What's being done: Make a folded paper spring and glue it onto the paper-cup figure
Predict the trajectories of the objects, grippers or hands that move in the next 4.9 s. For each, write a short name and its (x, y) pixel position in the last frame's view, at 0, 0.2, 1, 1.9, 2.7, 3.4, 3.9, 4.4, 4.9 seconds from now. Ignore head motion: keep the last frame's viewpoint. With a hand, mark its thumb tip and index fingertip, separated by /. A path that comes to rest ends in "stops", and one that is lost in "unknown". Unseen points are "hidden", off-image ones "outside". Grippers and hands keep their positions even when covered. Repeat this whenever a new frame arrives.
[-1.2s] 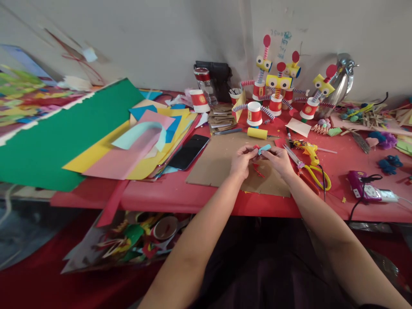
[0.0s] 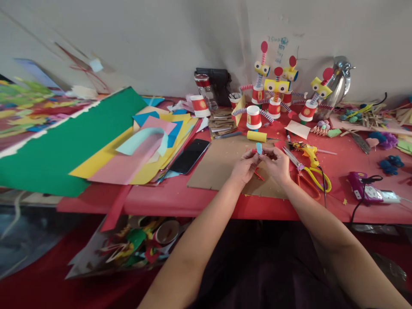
right hand: (259, 155)/(259, 152) (259, 155)/(260, 153) (261, 153)/(263, 152) (258, 155)/(255, 149) (257, 156)/(258, 153) (264, 148)/(264, 147) (259, 151)/(259, 148) stops

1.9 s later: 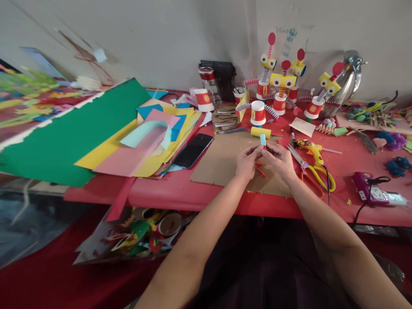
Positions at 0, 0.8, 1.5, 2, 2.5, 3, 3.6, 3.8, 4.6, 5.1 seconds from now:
yellow hot glue gun: (315, 150) (315, 150) (315, 150) (315, 150) (315, 150) (315, 150) (315, 150) (315, 150) (323, 143) (300, 152)
left hand: (264, 146)/(262, 146) (263, 148)/(259, 149) (270, 153)/(266, 144) (266, 150)/(263, 144) (265, 147)/(262, 150) (261, 148)/(259, 148) (263, 151)/(262, 145) stops
right hand: (262, 152)/(259, 146) (262, 153)/(262, 150) (269, 145)/(269, 143) (264, 147)/(263, 144) (262, 151)/(259, 149) (262, 149)/(261, 148) (263, 150)/(260, 149) (264, 152)/(262, 147) (314, 154)/(317, 148) (292, 164)/(294, 155)

